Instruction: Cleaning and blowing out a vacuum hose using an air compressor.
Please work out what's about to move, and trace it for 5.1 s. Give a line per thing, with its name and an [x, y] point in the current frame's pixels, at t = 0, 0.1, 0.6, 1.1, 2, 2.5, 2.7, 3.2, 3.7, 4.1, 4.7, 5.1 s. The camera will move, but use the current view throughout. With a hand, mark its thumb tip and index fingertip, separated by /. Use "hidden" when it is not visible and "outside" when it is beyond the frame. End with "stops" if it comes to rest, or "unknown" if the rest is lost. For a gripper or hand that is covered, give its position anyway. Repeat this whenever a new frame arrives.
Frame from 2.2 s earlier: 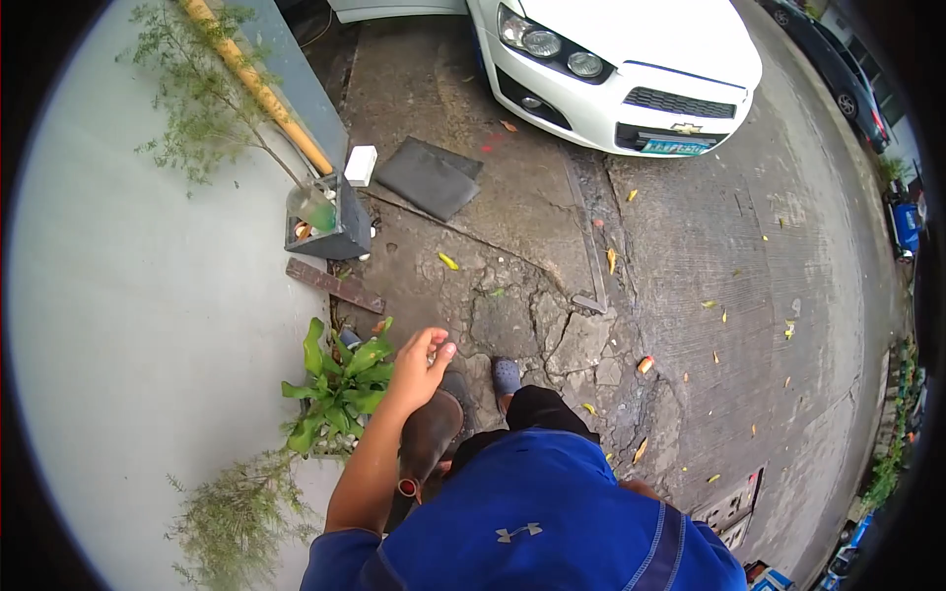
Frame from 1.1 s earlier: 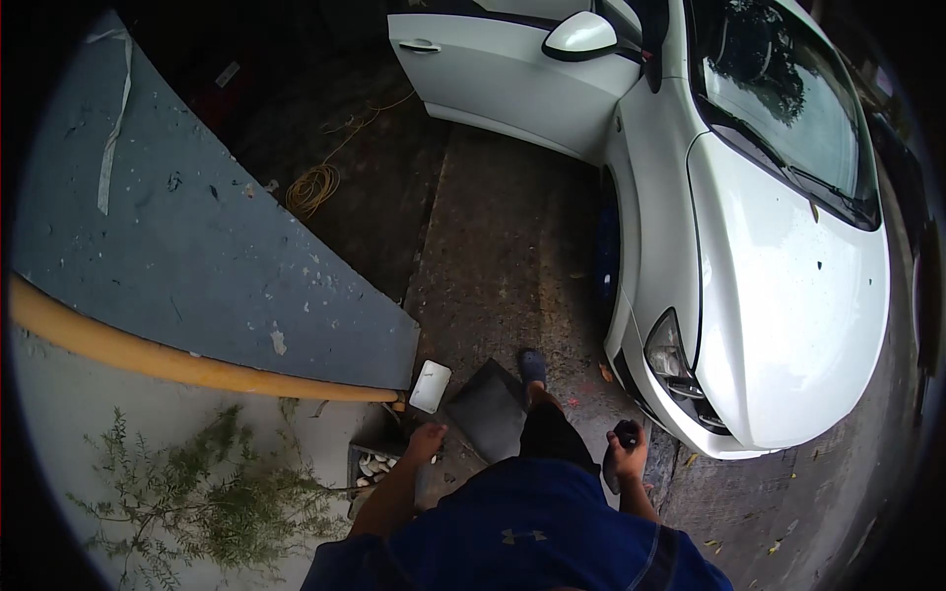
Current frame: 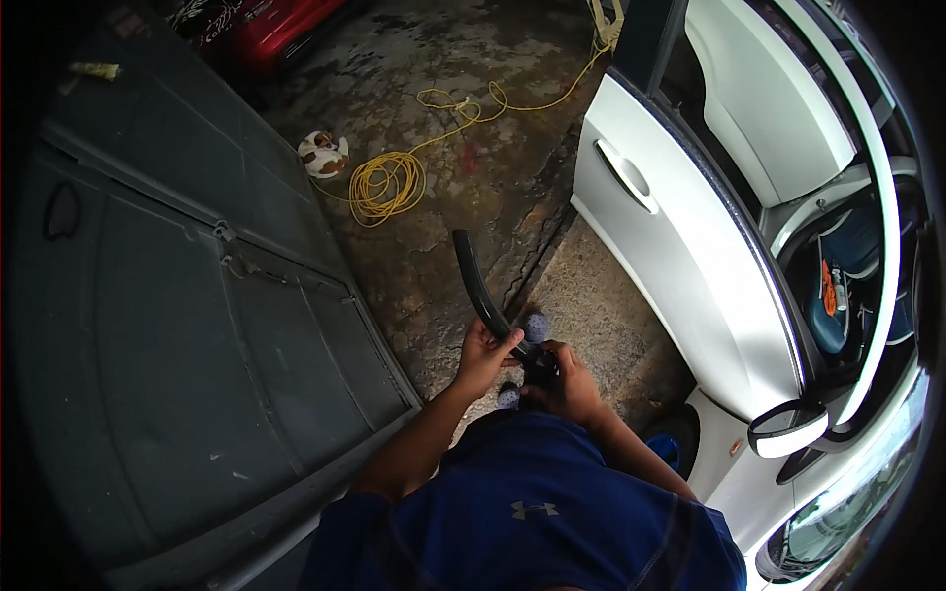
black curved vacuum nozzle tube: [486, 307] [473, 276] [487, 118] [552, 109] [601, 33] [612, 90] [614, 108] [634, 110] [626, 113] [631, 114] [636, 108] [636, 105]
left hand: [516, 331]/[504, 325] [512, 300]/[501, 294] [405, 199]/[401, 201] outside [588, 32]/[606, 35] [610, 96]/[617, 91] [612, 113]/[618, 107] [622, 121]/[632, 122] [622, 119]/[632, 119] [626, 119]/[637, 120] [631, 117]/[641, 110] [634, 112]/[640, 109]
right hand: [528, 390]/[544, 345] [514, 345]/[525, 306] [494, 150]/[508, 148] [538, 105]/[554, 124] [593, 24]/[612, 34] [620, 138]/[627, 144] [629, 163]/[633, 164] [630, 124]/[634, 126] [633, 115]/[643, 114] stops

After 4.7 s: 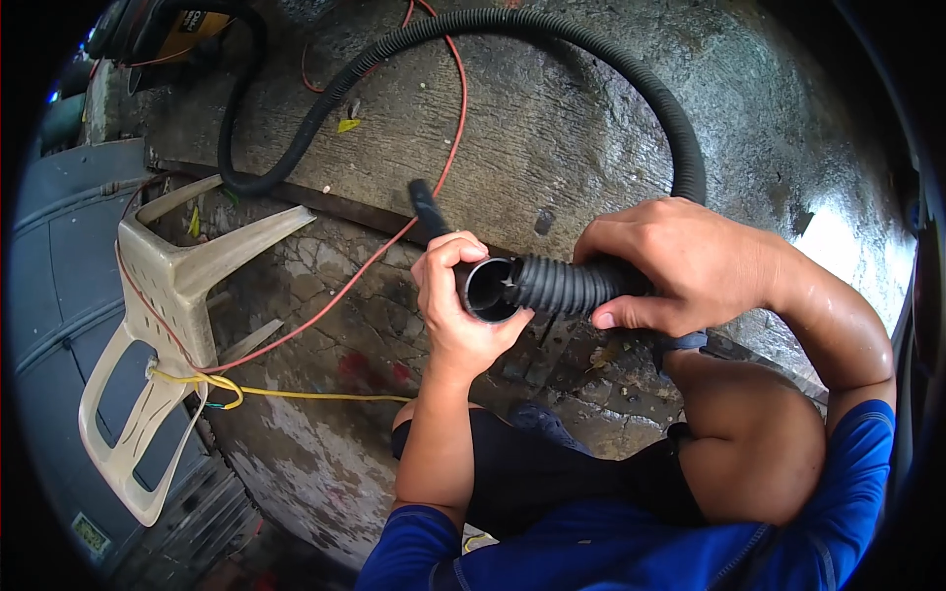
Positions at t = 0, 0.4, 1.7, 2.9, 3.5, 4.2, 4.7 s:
black curved vacuum nozzle tube: [470, 275] [502, 320] [499, 315] [518, 313] [527, 308] [522, 295] [454, 291]
black corrugated vacuum hose: [466, 21] [442, 26] [394, 44] [421, 47] [431, 46] [438, 42] [440, 42]
left hand: [533, 296]/[481, 250] [579, 341]/[516, 282] [563, 314]/[511, 279] [577, 321]/[531, 281] [582, 314]/[538, 276] [587, 308]/[531, 265] [565, 299]/[536, 233]
right hand: [607, 323]/[595, 265] [600, 333]/[583, 286] [586, 296]/[565, 280] [602, 299]/[575, 272] [609, 304]/[594, 280] [611, 277]/[599, 248] [603, 283]/[607, 230]

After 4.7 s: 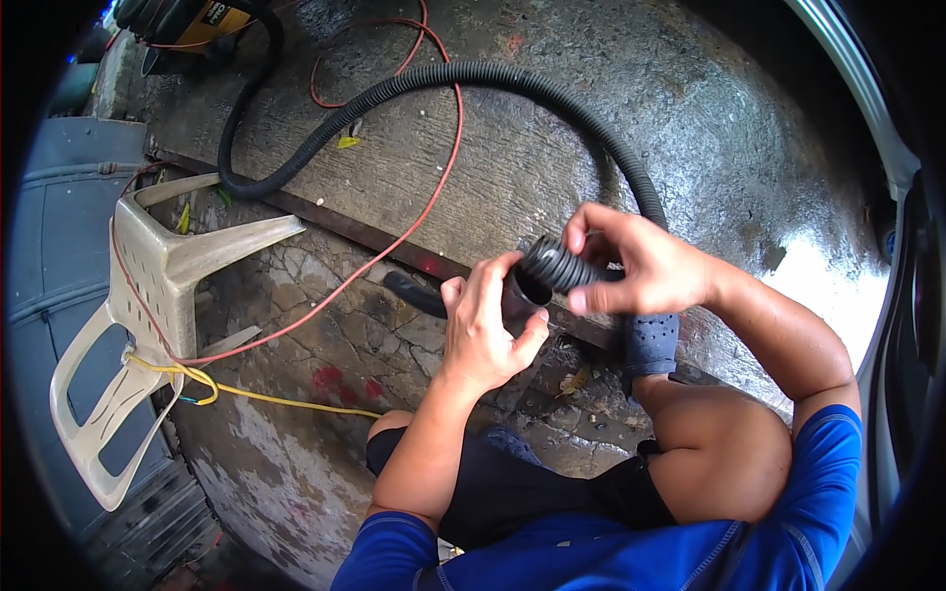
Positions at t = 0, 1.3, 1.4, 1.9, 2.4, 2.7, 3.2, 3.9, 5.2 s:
black curved vacuum nozzle tube: [436, 303] [500, 288] [507, 293] outside outside outside outside hidden hidden
black corrugated vacuum hose: [443, 74] [496, 66] [508, 64] [528, 76] [528, 76] [528, 76] [528, 76] hidden hidden
left hand: [538, 317]/[515, 253] [544, 304]/[506, 256] [544, 310]/[510, 262] [379, 582]/[378, 563] outside outside outside unknown
right hand: [574, 298]/[580, 253] [634, 237]/[630, 220] [633, 220]/[632, 204] [692, 524]/[690, 526] outside outside outside unknown

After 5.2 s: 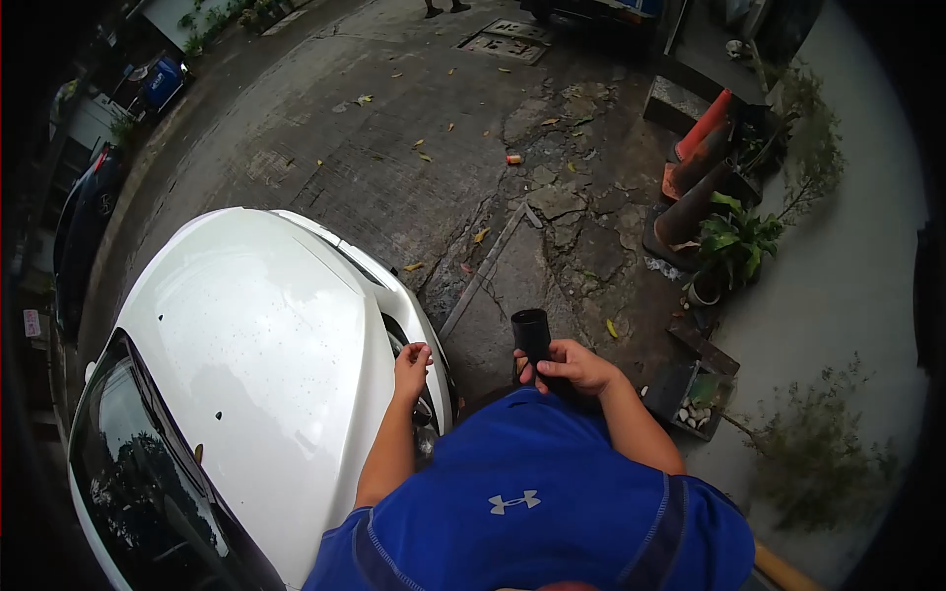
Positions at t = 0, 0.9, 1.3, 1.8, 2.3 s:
black curved vacuum nozzle tube: [535, 343] [475, 63] [433, 31] outside outside
left hand: [427, 346]/[426, 346] [362, 157]/[363, 163] [367, 165]/[367, 171] [344, 72]/[341, 76] [383, 45]/[382, 49]
right hand: [538, 368]/[518, 352] [505, 45]/[470, 56] [455, 18]/[430, 26] outside outside

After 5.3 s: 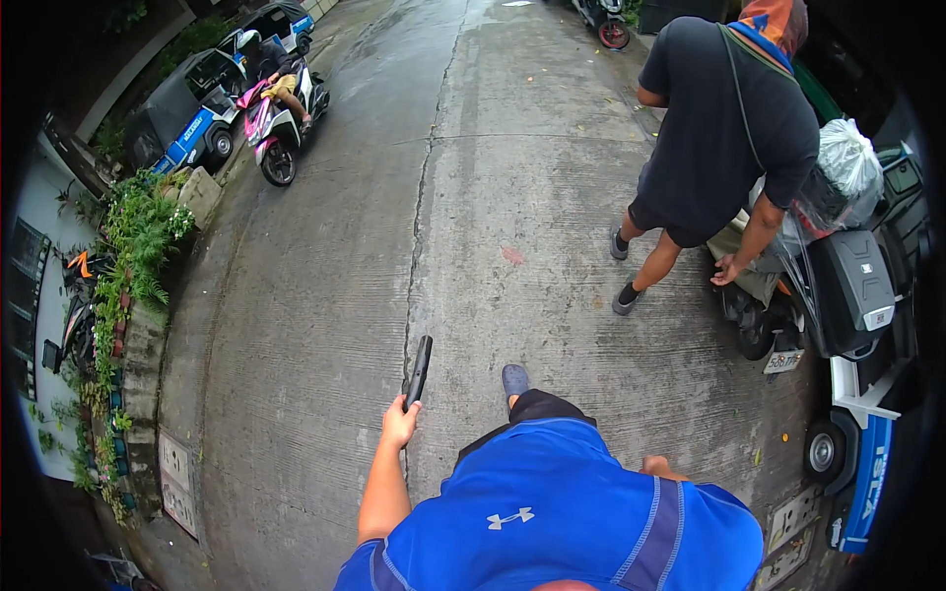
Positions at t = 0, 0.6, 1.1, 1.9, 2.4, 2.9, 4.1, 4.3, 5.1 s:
black curved vacuum nozzle tube: [417, 377] [415, 189] [419, 114] [514, 43] [621, 46] [695, 60] [806, 137] [816, 147] [843, 170]
left hand: [420, 403]/[411, 401] [387, 265]/[370, 283] [421, 111]/[412, 123] [521, 44]/[507, 48] [600, 65]/[598, 66] [693, 58]/[687, 56] [786, 119]/[783, 118] [802, 133]/[800, 133] [847, 175]/[845, 176]
right hand: [637, 470]/[641, 464] [554, 223]/[554, 227] [549, 187]/[548, 192] [578, 130]/[578, 135] [667, 71]/[668, 74] [714, 142]/[716, 148] [805, 132]/[806, 140] [816, 141]/[814, 147] [844, 170]/[842, 176]

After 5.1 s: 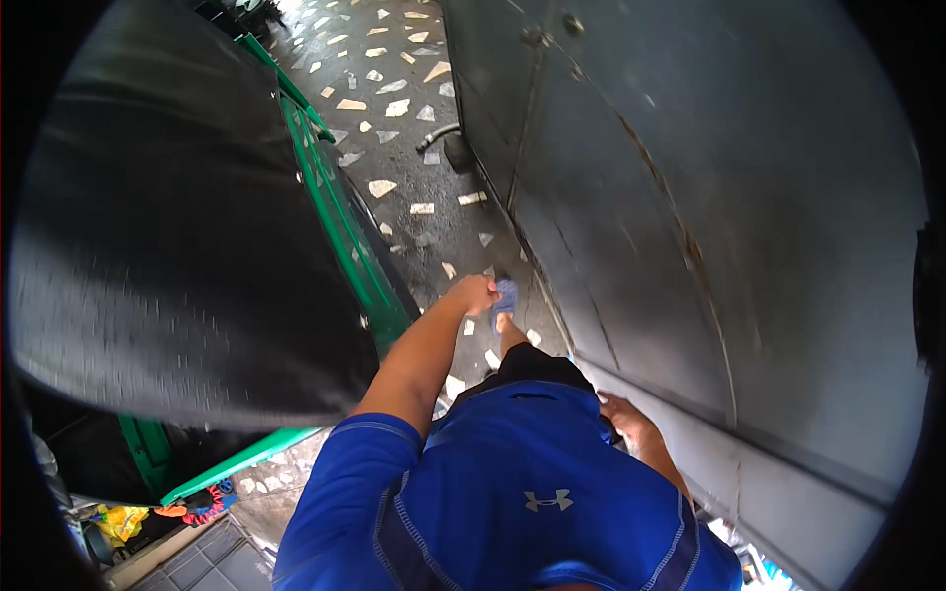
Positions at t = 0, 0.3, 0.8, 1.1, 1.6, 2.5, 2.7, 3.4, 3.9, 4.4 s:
black curved vacuum nozzle tube: [609, 430] [569, 322] [479, 138] [437, 68] [416, 59] [371, 65] [364, 72] hidden hidden hidden
left hand: [497, 292]/[486, 289] [434, 223]/[424, 221] [396, 133]/[390, 136] [378, 78]/[377, 82] [331, 68]/[328, 75] [450, 28]/[454, 32] [461, 33]/[466, 37] [520, 49]/[522, 55] [544, 66]/[545, 61] [608, 190]/[613, 201]
right hand: [593, 412]/[594, 399] [566, 290]/[569, 272] [507, 145]/[501, 157] [431, 70]/[439, 65] [428, 42]/[432, 56] [394, 62]/[395, 72] [393, 76]/[384, 83] [488, 33]/[489, 45] [445, 65]/[443, 64] [503, 56]/[485, 70]

